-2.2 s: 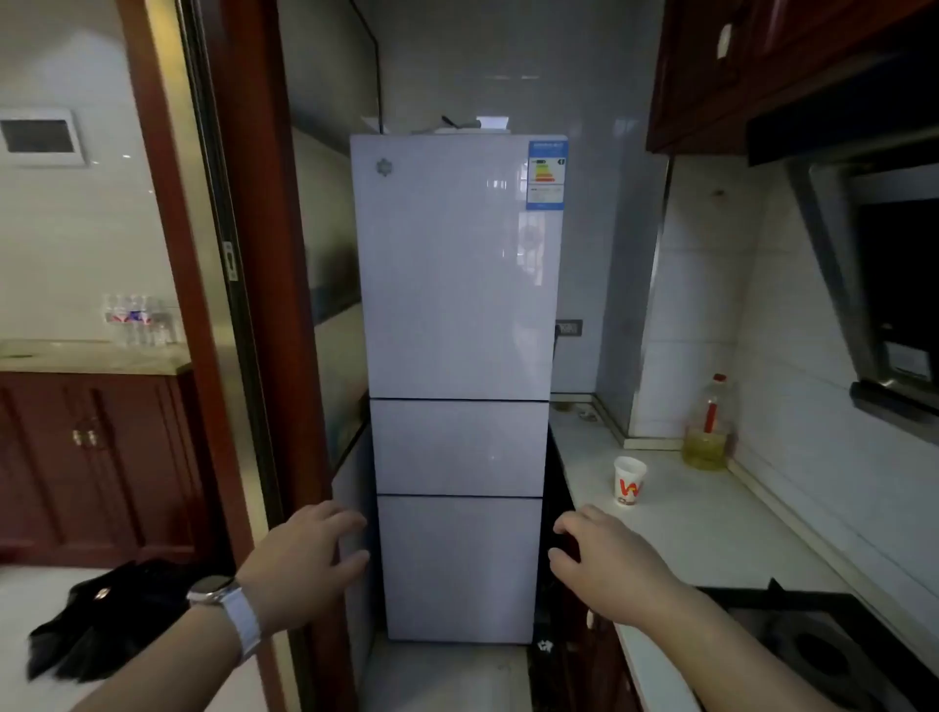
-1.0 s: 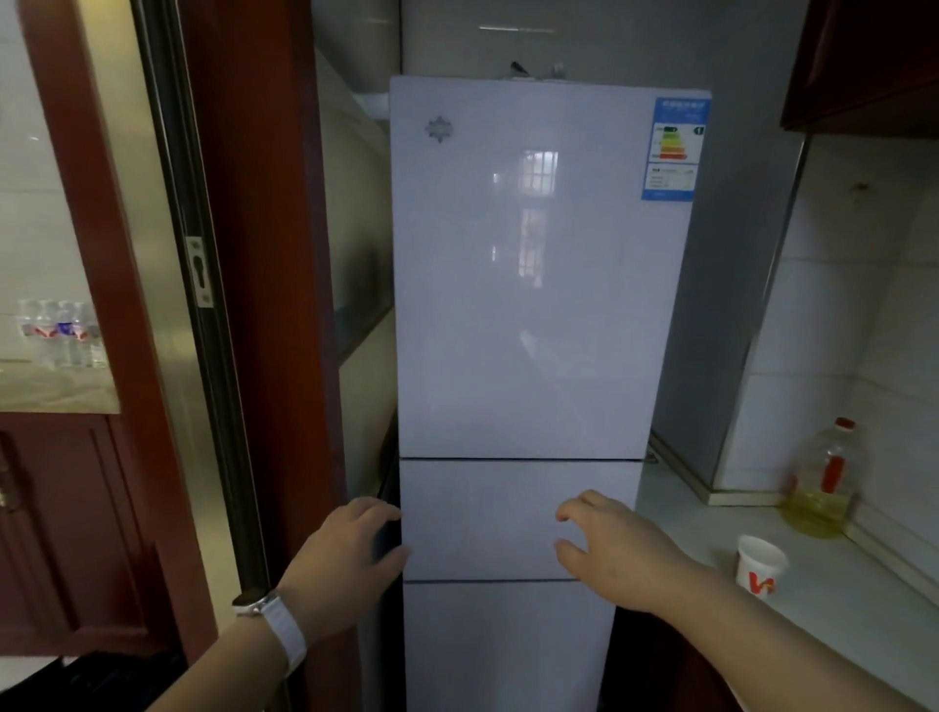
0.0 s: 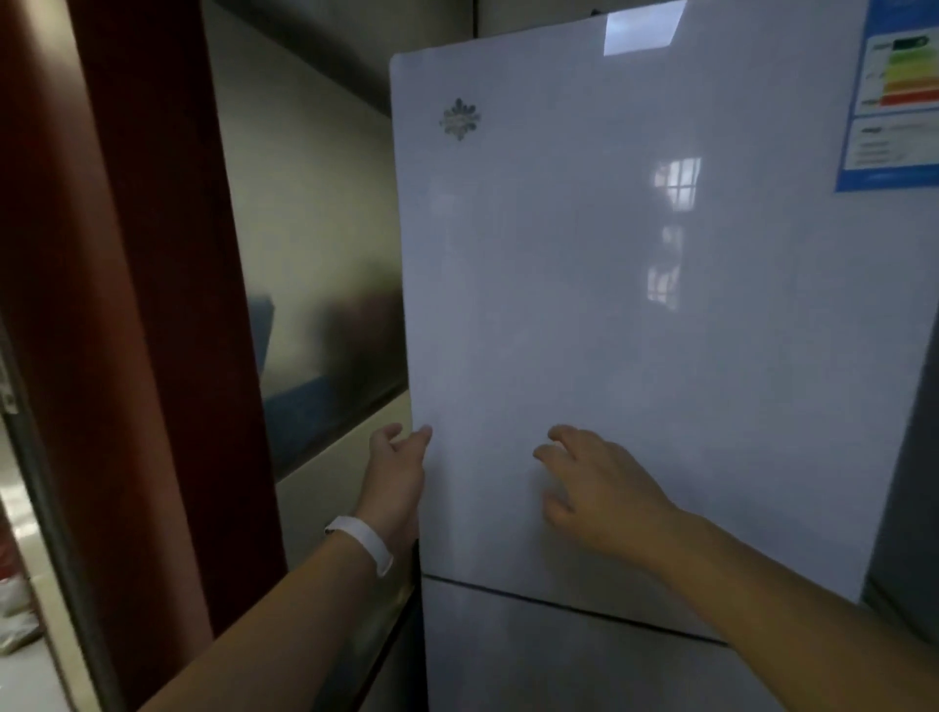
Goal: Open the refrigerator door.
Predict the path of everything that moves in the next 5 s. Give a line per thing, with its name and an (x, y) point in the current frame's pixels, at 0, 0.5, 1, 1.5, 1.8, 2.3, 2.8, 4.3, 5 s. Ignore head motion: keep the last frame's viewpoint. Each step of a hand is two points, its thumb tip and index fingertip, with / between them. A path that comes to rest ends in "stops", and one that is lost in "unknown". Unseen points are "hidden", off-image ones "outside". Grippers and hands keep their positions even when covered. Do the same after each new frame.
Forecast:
white upper refrigerator door: (646, 316) (633, 310) (627, 320) (634, 335) (624, 356) (605, 375) (620, 395) outside outside
left hand: (426, 426)/(406, 421) (424, 380)/(386, 381) (434, 388)/(432, 403) (425, 403)/(423, 419) (407, 424)/(407, 444) (374, 446)/(418, 466) (376, 592)/(415, 562) unknown
right hand: (545, 489)/(535, 440) (524, 471)/(502, 427) (519, 460)/(494, 413) (521, 476)/(491, 426) (516, 497)/(487, 446) (513, 555)/(490, 494) outside/(528, 609) unknown

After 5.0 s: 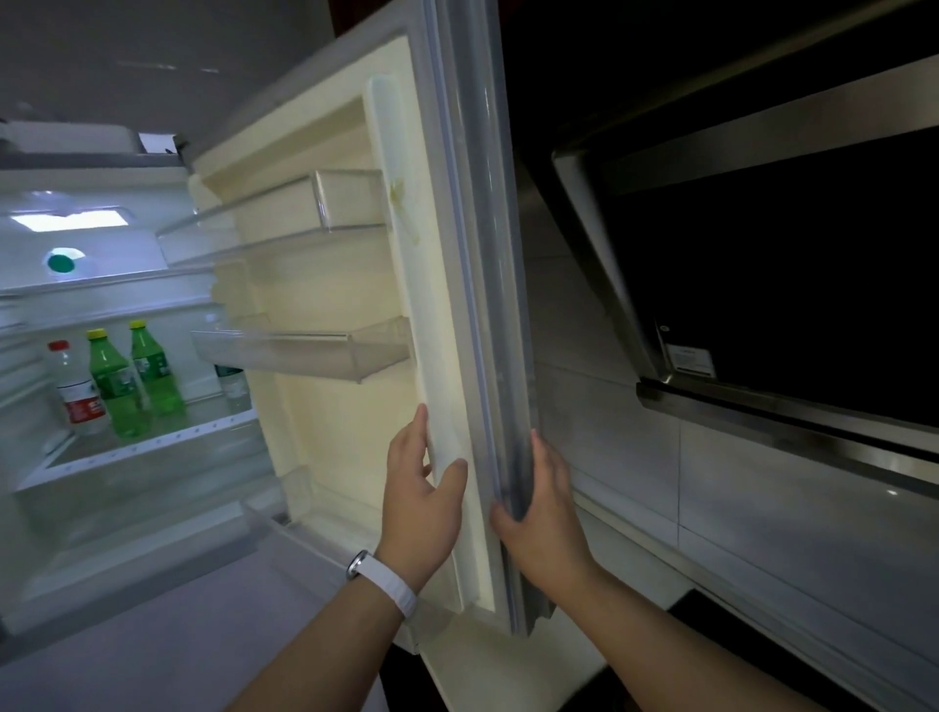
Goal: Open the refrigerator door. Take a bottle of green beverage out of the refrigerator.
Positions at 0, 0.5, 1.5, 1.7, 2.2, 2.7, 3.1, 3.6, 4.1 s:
white upper refrigerator door: (367, 316) (380, 315) (446, 344) stops
left hand: (456, 459)/(422, 402) (472, 449)/(438, 392) (163, 623)/(160, 595) (104, 632)/(110, 602) (53, 576)/(59, 557) (76, 484)/(77, 471) (97, 409)/(87, 402) (128, 385)/(105, 380) (132, 383)/(116, 376)
right hand: (487, 498)/(539, 423) (503, 485)/(548, 416) (256, 561)/(256, 538) (203, 564)/(216, 546) (152, 523)/(167, 501) (142, 476)/(158, 458) (139, 425)/(153, 416) (126, 418)/(146, 406) (124, 420)/(125, 415)

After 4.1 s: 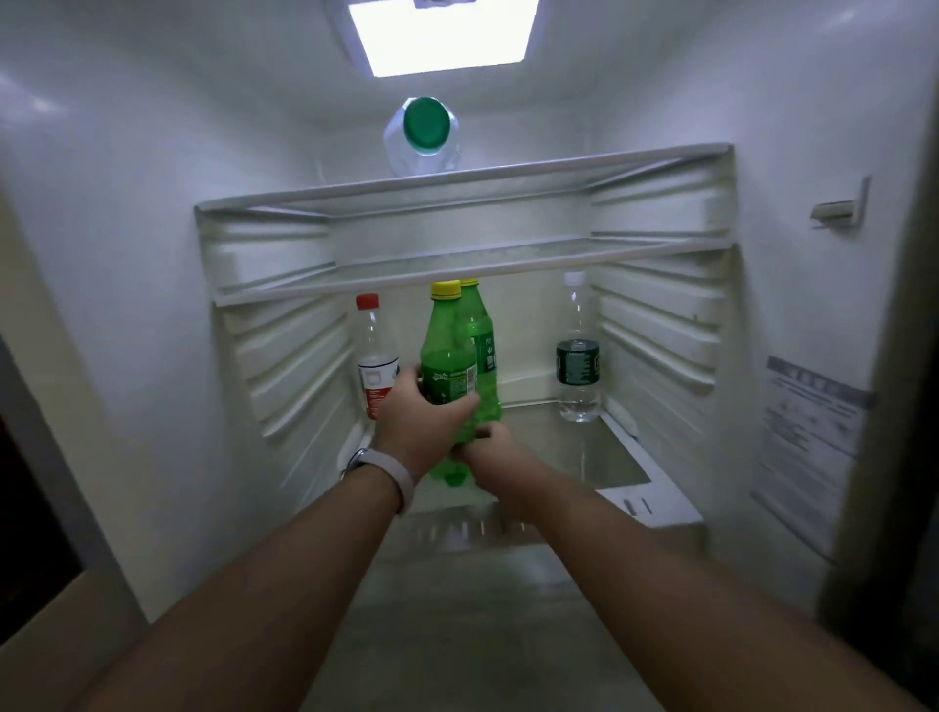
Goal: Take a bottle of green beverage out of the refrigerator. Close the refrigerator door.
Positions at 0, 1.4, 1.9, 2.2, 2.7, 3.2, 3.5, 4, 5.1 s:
green soda bottle: (449, 382) outside hidden hidden hidden hidden hidden hidden hidden
yellow bottle cap: (446, 289) (706, 513) hidden hidden hidden hidden hidden hidden hidden
right hand: (452, 459)/(453, 448) outside unknown

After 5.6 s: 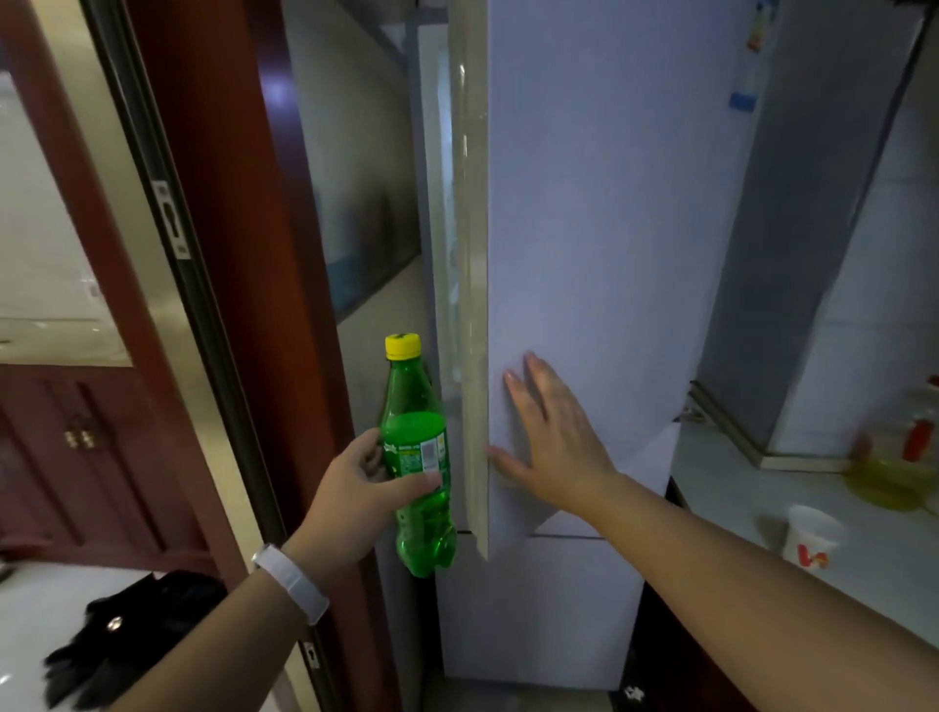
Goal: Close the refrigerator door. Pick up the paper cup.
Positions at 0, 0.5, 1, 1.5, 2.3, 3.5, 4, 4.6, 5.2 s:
white upper refrigerator door: (587, 257) (561, 256) (549, 247) (567, 241) (564, 253) stops
green soda bottle: (415, 457) (421, 402) (451, 376) (459, 349) (490, 334) (815, 465) (799, 481) (767, 481) (781, 483)
yellow bottle cap: (402, 346) (402, 317) (435, 305) (449, 286) (489, 272) (833, 399) (815, 432) (780, 441) (795, 445)
left hand: (440, 485)/(421, 441) (436, 423)/(423, 392) (467, 393)/(454, 370) (483, 363)/(460, 343) (504, 353)/(493, 329) (840, 486)/(813, 458) (818, 495)/(803, 482) (778, 493)/(772, 483) (791, 495)/(786, 487)
right hand: (491, 444)/(512, 365) (499, 383)/(492, 331) (513, 367)/(494, 325) (509, 354)/(490, 317) (523, 352)/(519, 332) (819, 507)/(803, 501) (795, 522)/(781, 517) (788, 545)/(831, 535) (800, 523)/(843, 531)

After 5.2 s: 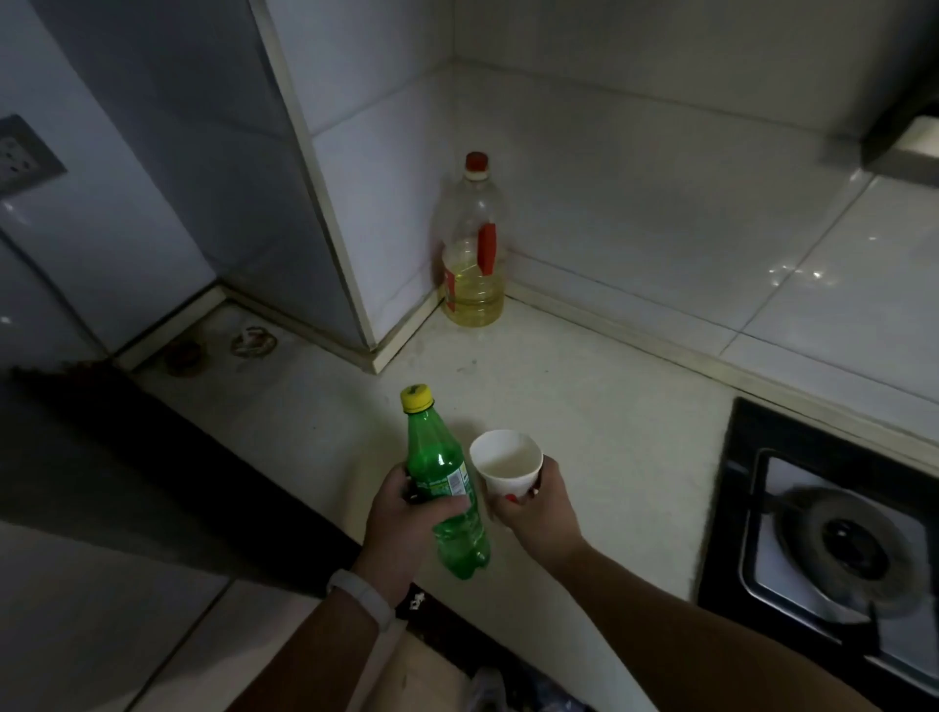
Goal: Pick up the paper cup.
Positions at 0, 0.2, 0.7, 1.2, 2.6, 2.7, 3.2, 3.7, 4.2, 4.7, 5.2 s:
green soda bottle: (442, 482) (479, 471) (686, 522) outside hidden hidden hidden hidden hidden hidden hidden
white and red paper cup: (506, 470) (559, 473) (804, 582) outside hidden hidden hidden hidden hidden hidden hidden
yellow bottle cap: (417, 398) (459, 385) (701, 425) outside hidden hidden hidden hidden hidden hidden hidden
left hand: (468, 506)/(446, 471) (503, 500)/(485, 465) (712, 569)/(687, 513) outside unknown
right hand: (486, 498)/(520, 460) (533, 491)/(570, 461) (751, 574)/(804, 561) outside unknown

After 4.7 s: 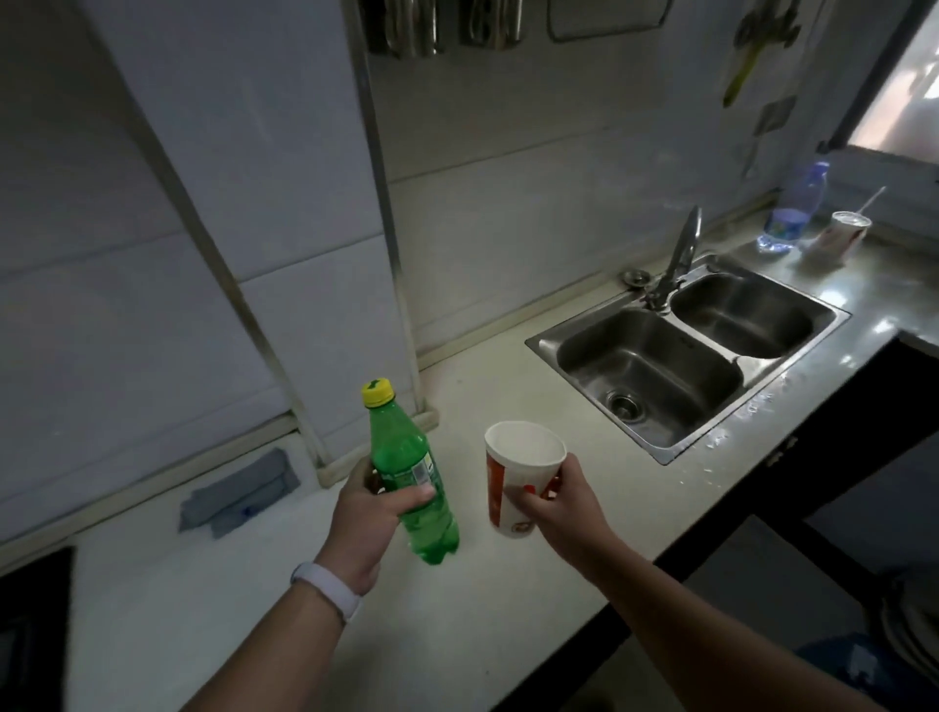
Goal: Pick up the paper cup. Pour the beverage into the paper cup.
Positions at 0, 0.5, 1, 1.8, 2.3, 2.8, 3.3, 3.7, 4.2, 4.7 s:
green soda bottle: (408, 471) (377, 477) (376, 479) (376, 443) (382, 428) (403, 452) (390, 459) (387, 458) (371, 455) (374, 445)
white and red paper cup: (522, 476) (483, 449) (468, 459) (476, 447) stops
yellow bottle cap: (377, 392) (321, 417) (315, 427) (343, 366) (400, 347) (418, 374) (400, 375) (404, 369) (395, 368) (399, 354)
left hand: (437, 494)/(416, 457) (416, 482)/(375, 470) (415, 479)/(372, 475) (407, 451)/(369, 426) (408, 443)/(390, 415) (426, 468)/(407, 415) (421, 472)/(394, 417) (410, 468)/(391, 410) (399, 464)/(381, 410) (402, 460)/(382, 406)
right hand: (509, 493)/(535, 459) (474, 491)/(482, 449) (468, 501)/(464, 457) (444, 358)/(437, 353) (376, 352)/(413, 347) (409, 388)/(416, 382) (379, 390)/(394, 380) (372, 389)/(395, 375) (396, 378)/(379, 379) (386, 366)/(369, 334)

